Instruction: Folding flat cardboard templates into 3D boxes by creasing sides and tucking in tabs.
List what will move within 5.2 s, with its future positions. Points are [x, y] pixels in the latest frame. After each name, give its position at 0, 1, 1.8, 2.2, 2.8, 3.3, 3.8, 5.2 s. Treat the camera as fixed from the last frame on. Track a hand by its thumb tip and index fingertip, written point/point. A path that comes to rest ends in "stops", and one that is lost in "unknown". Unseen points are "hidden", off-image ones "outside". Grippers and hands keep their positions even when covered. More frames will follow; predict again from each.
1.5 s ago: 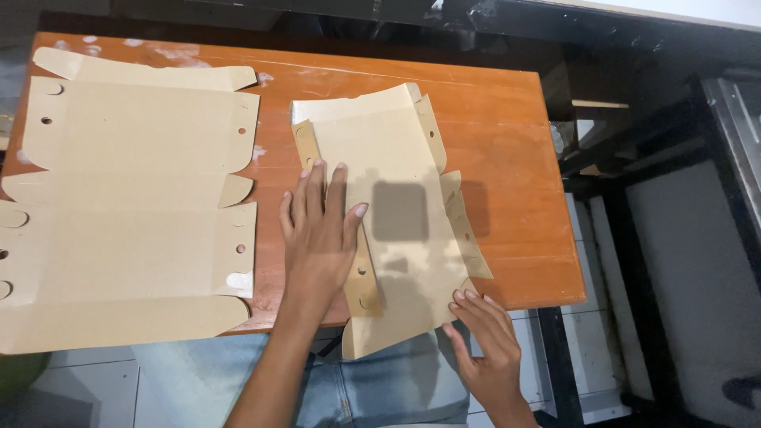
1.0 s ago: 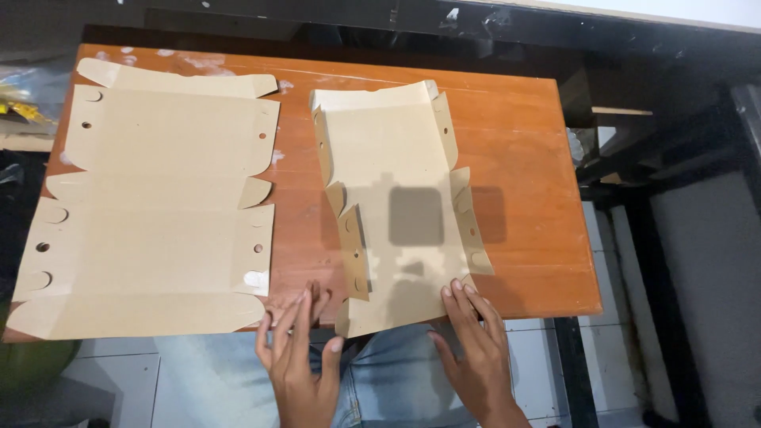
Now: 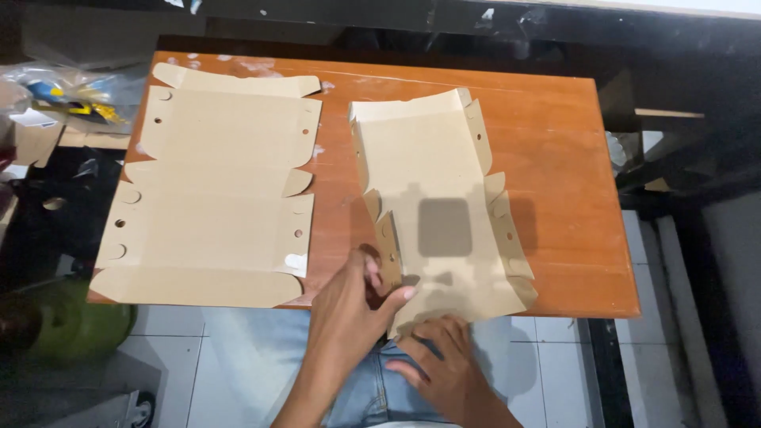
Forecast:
brown cardboard folding box: [433, 212] [436, 206] [421, 208] [415, 207] [405, 194] [404, 197] [408, 198] [417, 187]
left hand: [411, 290]/[375, 277] [391, 295]/[376, 270] [390, 300]/[364, 283] [392, 302]/[396, 320] [381, 263]/[367, 262] [440, 294]/[425, 299] [432, 295]/[439, 318] [357, 239]/[352, 215]
right hand: [386, 362]/[401, 343] [411, 305]/[412, 272] [416, 312]/[412, 287] [411, 312]/[409, 287] [499, 275]/[515, 255] [462, 288]/[475, 257] [448, 301]/[467, 282] [436, 228]/[450, 208]

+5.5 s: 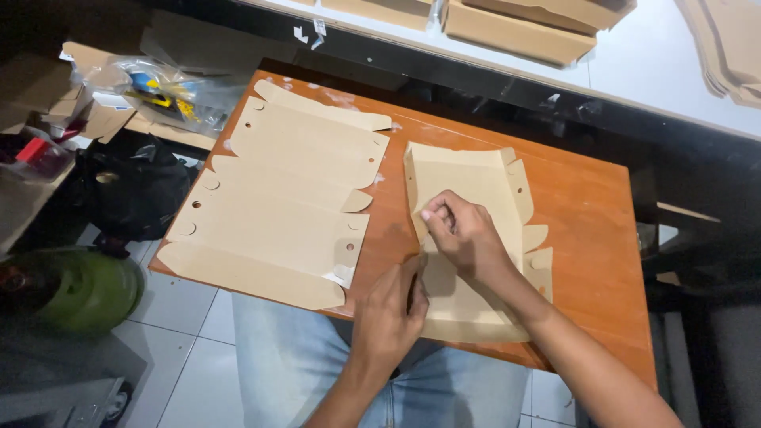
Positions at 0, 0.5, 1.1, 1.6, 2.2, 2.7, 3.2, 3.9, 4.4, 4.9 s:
brown cardboard folding box: [476, 232] [489, 226] [492, 257] [489, 245] [490, 245] [474, 239] [425, 252] [416, 275] [417, 295] [419, 308]
left hand: [415, 283]/[423, 260] [419, 256]/[417, 266] [426, 257]/[431, 268] [429, 263]/[428, 279] [427, 269]/[402, 276] [416, 260]/[407, 274] [522, 267]/[509, 277] [493, 298]/[493, 282] [466, 313]/[463, 327] [474, 300]/[484, 300]
right hand: [425, 214]/[425, 221] [430, 255]/[424, 240] [448, 259]/[453, 278] [447, 264]/[452, 267] [424, 277]/[418, 268] [506, 268]/[525, 243] [505, 315]/[510, 277] [512, 304]/[525, 279] [507, 306]/[513, 289] [505, 307]/[514, 294]

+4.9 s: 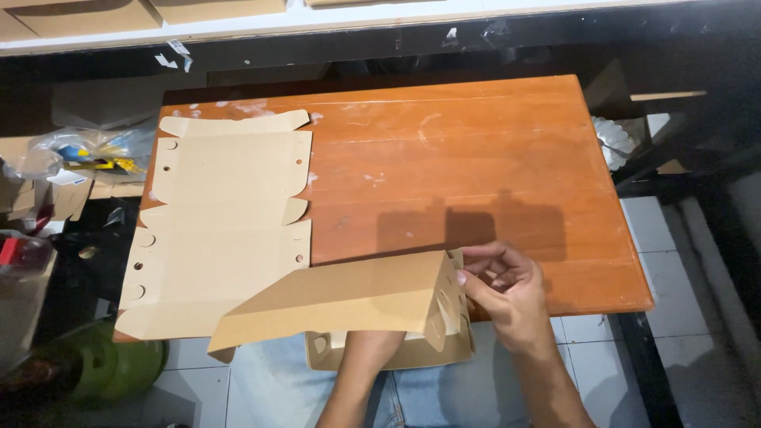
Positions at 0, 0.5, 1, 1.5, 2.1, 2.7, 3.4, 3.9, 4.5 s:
brown cardboard folding box: [369, 303] [354, 284] [354, 281] [367, 283] [377, 272] [386, 272] [401, 265] [412, 266] [406, 269]
left hand: [423, 278]/[431, 274] [400, 285]/[382, 302] [424, 265]/[427, 274] [427, 284]/[426, 290] [333, 330]/[305, 314] [298, 266]/[303, 249] [336, 279]/[310, 258] [344, 284]/[325, 281] [342, 298]/[331, 305]
right hand: [456, 274]/[462, 258] [441, 274]/[451, 254] [453, 264]/[463, 247] [442, 265]/[443, 256] [509, 240]/[535, 229] [339, 257]/[353, 237] [367, 262]/[425, 258] [404, 261]/[443, 250] [394, 267]/[444, 226]

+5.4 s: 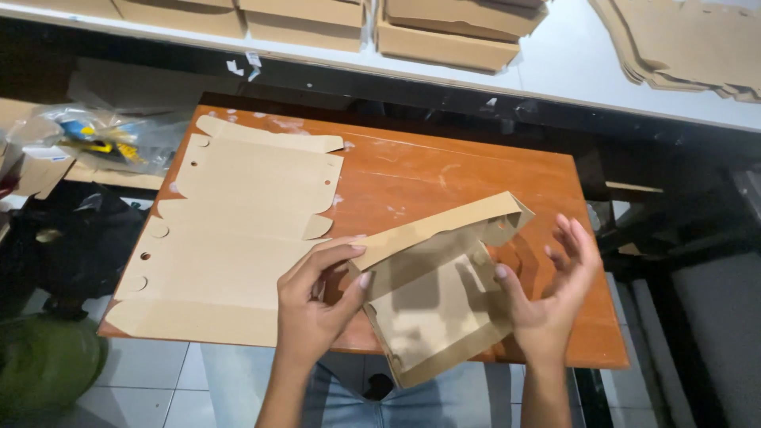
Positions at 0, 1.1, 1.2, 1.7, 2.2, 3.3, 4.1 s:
brown cardboard folding box: [434, 279] [429, 297] [429, 296] [431, 304] [431, 300] [456, 309] [461, 286]
left hand: [367, 275]/[362, 252] [506, 288]/[505, 299] [507, 288]/[505, 298] [496, 296]/[499, 303] [509, 307]/[525, 306] [358, 316]/[396, 259] [429, 315]/[375, 238]
right hand: [504, 265]/[573, 224] [540, 304]/[530, 290] [539, 303]/[529, 295] [527, 312]/[530, 303] [507, 304]/[540, 287] [507, 308]/[502, 264] [506, 273]/[511, 283]

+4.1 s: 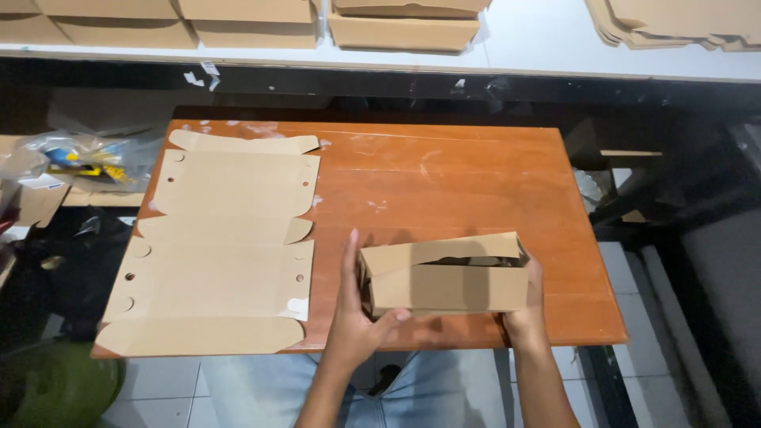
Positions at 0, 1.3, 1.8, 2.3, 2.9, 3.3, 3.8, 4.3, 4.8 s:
left hand: [410, 309]/[352, 235] [390, 264]/[362, 224] [395, 268]/[370, 226] [396, 263]/[385, 232] [388, 272]/[385, 234] [392, 265]/[383, 238] [424, 259]/[406, 238] [420, 260]/[408, 243] [409, 286]/[387, 247]
right hand: [491, 258]/[497, 267] [521, 264]/[511, 228] [522, 266]/[526, 227] [540, 284]/[525, 233] [547, 294]/[488, 255] [544, 262]/[497, 230] [514, 267]/[500, 245] [502, 266]/[492, 249] [559, 278]/[538, 230]

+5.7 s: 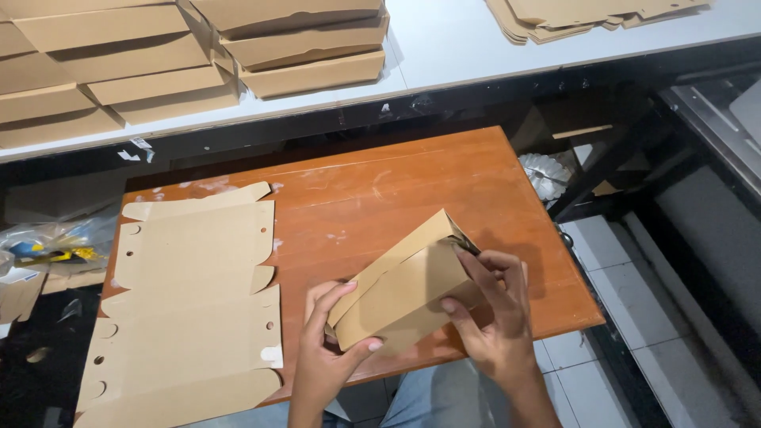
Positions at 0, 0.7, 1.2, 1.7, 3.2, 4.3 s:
brown cardboard folding box: [402, 288] [401, 295] [398, 294] [399, 292] [403, 293] [405, 234]
left hand: [381, 337]/[356, 284] [390, 345]/[384, 308] [391, 346]/[377, 304] [391, 350]/[377, 300] [348, 329]/[334, 286] [263, 413]/[230, 351]
right hand: [446, 299]/[459, 254] [451, 293]/[450, 263] [452, 291]/[451, 260] [449, 293]/[445, 262] [458, 302]/[461, 227] [462, 266]/[456, 247]

